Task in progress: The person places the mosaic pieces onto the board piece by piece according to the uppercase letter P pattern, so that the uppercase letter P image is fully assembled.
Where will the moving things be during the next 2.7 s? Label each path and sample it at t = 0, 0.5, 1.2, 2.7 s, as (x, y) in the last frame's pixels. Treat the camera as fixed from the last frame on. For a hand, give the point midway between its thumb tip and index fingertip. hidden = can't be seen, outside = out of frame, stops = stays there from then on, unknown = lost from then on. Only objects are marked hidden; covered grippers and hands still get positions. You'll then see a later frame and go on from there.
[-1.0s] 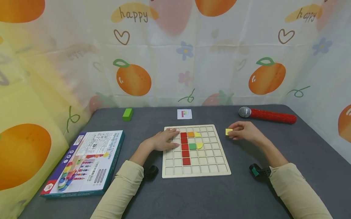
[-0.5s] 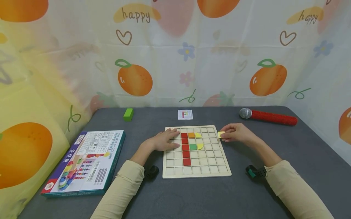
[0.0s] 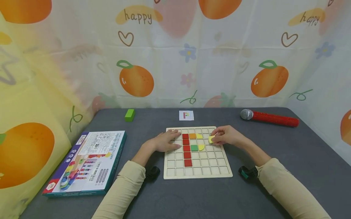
yellow square mosaic tile: (212, 139) (208, 139) (204, 140) (200, 142)
right hand: (208, 138) (204, 138) (201, 138) (199, 136)

